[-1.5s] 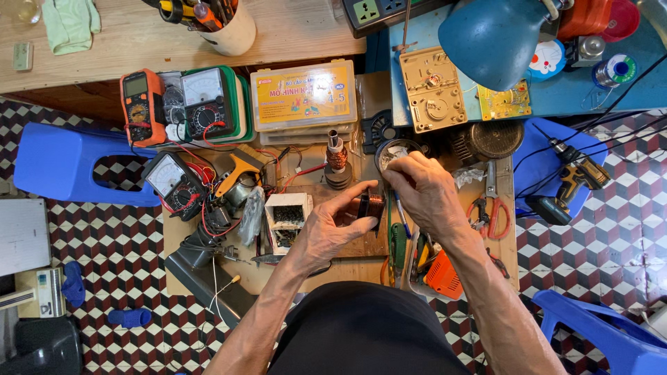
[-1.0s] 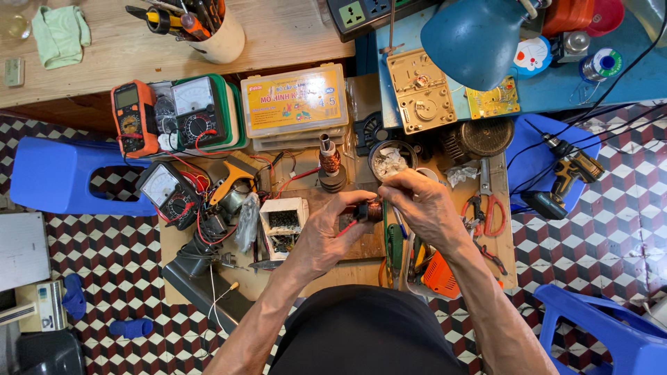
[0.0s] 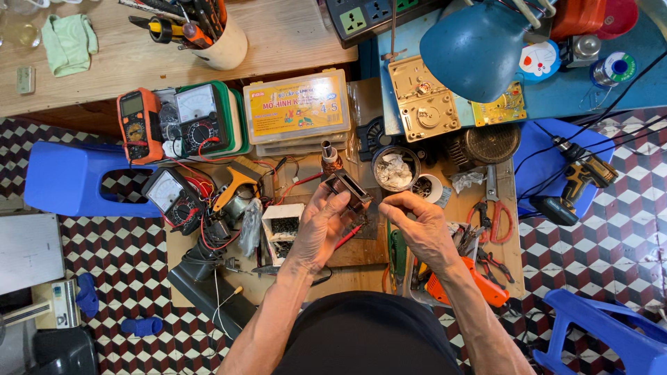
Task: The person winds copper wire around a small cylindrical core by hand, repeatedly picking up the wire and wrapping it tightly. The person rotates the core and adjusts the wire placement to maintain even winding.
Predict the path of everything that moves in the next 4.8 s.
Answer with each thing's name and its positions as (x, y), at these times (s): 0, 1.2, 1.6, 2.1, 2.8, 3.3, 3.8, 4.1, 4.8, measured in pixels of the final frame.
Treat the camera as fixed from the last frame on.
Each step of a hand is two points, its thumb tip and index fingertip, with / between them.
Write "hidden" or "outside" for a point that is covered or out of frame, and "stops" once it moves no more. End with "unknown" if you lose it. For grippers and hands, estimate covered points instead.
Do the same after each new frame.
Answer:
small bobbin wound with copper wire: (349, 192) (354, 190) (337, 175) (373, 211) (382, 222) (383, 220) (370, 195) (370, 196) (358, 186)
left hand: (344, 197)/(345, 179) (353, 187)/(345, 177) (345, 178)/(331, 160) (378, 225)/(375, 196) (386, 239)/(385, 208) (386, 238)/(388, 203) (357, 189)/(359, 183) (355, 192)/(358, 186) (356, 183)/(354, 176)
right hand: (385, 209)/(382, 206) (385, 203)/(382, 204) (387, 216)/(384, 219) (412, 194)/(410, 187) (399, 174)/(403, 168) (398, 187)/(398, 188) (394, 211)/(392, 208) (389, 214)/(389, 210) (399, 209)/(395, 207)

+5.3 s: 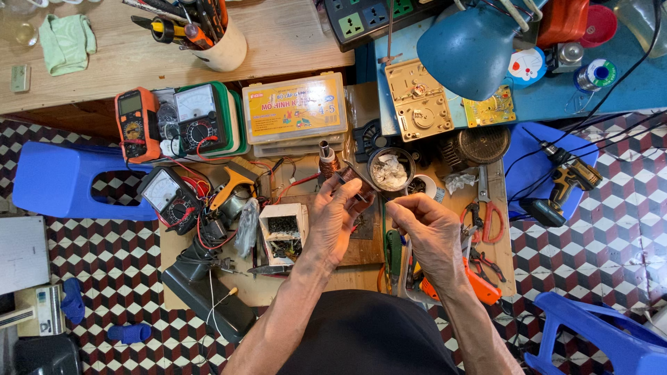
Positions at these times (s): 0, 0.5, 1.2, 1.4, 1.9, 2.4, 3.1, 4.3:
small bobbin wound with copper wire: (357, 189) (361, 177) (364, 211) (365, 211) (364, 211) (366, 214) (369, 219) (362, 195)
left hand: (356, 186)/(349, 175) (373, 188)/(353, 164) (370, 228)/(366, 194) (373, 231)/(367, 195) (371, 230)/(365, 196) (372, 231)/(367, 198) (373, 237)/(372, 203) (349, 193)/(353, 184)
right hand: (392, 209)/(391, 208) (399, 217)/(394, 217) (385, 189)/(386, 181) (386, 189)/(387, 182) (385, 189)/(387, 182) (383, 187)/(386, 184) (384, 191)/(384, 186) (383, 219)/(381, 217)

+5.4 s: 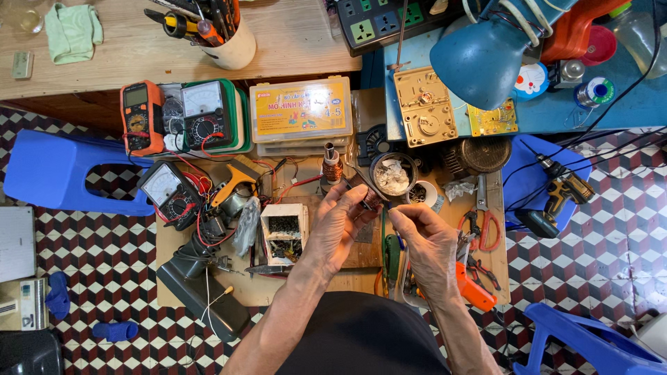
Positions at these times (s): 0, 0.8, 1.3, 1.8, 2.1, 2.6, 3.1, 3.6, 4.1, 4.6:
small bobbin wound with copper wire: (364, 192) (342, 173) (374, 219) (379, 228) (381, 228) (361, 207) (354, 204) (364, 203) (362, 200) (364, 197)
left hand: (361, 192)/(359, 184) (346, 173)/(331, 158) (381, 233)/(373, 205) (385, 243)/(377, 215) (386, 243)/(380, 216) (351, 202)/(362, 189) (338, 200)/(354, 191) (353, 200)/(356, 194) (359, 200)/(354, 187) (365, 203)/(351, 183)
right hand: (395, 216)/(393, 215) (405, 227)/(398, 227) (396, 176)/(397, 169) (399, 172)/(402, 171) (400, 176)/(403, 173) (391, 222)/(387, 220) (381, 231)/(379, 230) (384, 231)/(381, 229) (390, 228)/(386, 226) (390, 225)/(388, 223)

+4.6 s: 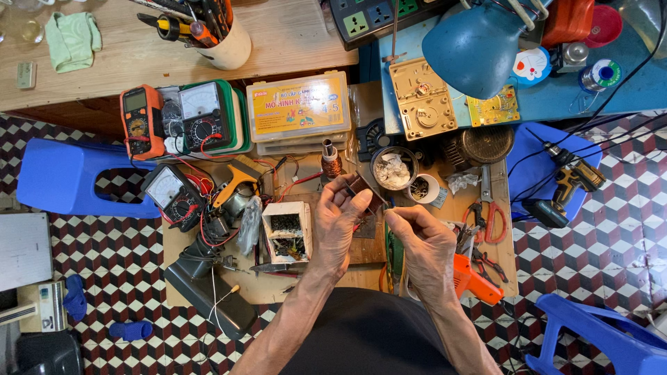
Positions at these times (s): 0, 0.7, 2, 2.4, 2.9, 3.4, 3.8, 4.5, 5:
small bobbin wound with copper wire: (364, 193) (332, 182) (367, 227) (350, 197) (358, 190) (386, 180) (400, 165) (369, 162) (357, 215)
left hand: (364, 198)/(351, 179) (344, 189)/(330, 164) (370, 244)/(370, 207) (337, 195)/(348, 175) (344, 188)/(353, 178) (380, 184)/(369, 165) (398, 170)/(383, 149) (379, 168)/(361, 149) (367, 220)/(358, 190)
right hand: (391, 220)/(388, 218) (404, 225)/(401, 223) (387, 176)/(389, 177) (389, 219)/(388, 213) (379, 223)/(379, 221) (411, 204)/(408, 201) (429, 184)/(428, 181) (416, 207)/(413, 204) (394, 210)/(394, 205)

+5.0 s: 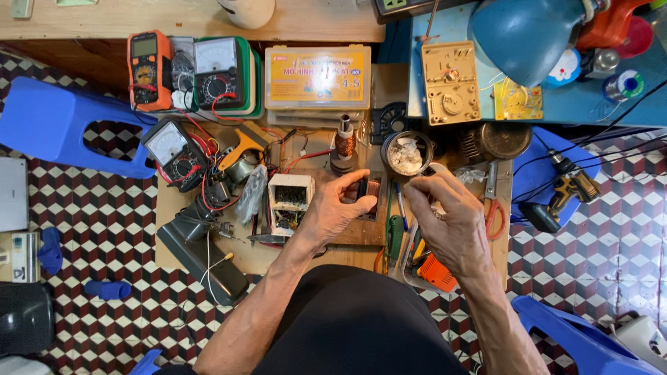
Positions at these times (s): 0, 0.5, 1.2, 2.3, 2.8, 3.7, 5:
small bobbin wound with copper wire: (366, 195) (376, 210) (379, 212) (377, 213) (379, 217) (377, 214) (362, 186)
left hand: (376, 200)/(369, 171) (384, 222)/(378, 190) (380, 226)/(381, 193) (378, 228)/(376, 196) (381, 233)/(382, 201) (368, 236)/(379, 214) (360, 200)/(350, 171)
right hand: (410, 192)/(409, 187) (405, 176)/(409, 169) (408, 169)/(411, 165) (407, 169)/(410, 163) (400, 178)/(403, 174) (394, 198)/(394, 193) (387, 191)/(384, 189)

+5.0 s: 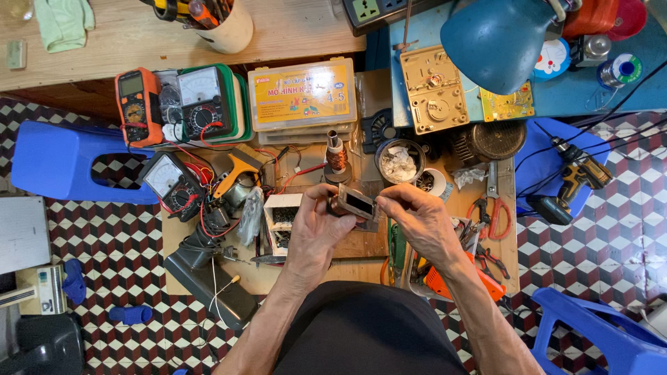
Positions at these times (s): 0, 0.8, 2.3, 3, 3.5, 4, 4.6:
small bobbin wound with copper wire: (353, 204) (348, 192) (361, 191) (341, 168) (382, 205) (389, 217) (390, 219)
left hand: (352, 220)/(340, 190) (335, 191)/(340, 187) (351, 185)/(354, 186) (338, 167)/(329, 152) (388, 214)/(378, 186) (392, 231)/(387, 200) (393, 236)/(390, 203)
right hand: (382, 204)/(379, 202) (385, 203)/(383, 201) (395, 198)/(396, 195) (415, 214)/(409, 214) (414, 189)/(416, 179) (408, 174)/(410, 165) (405, 171)/(407, 164)

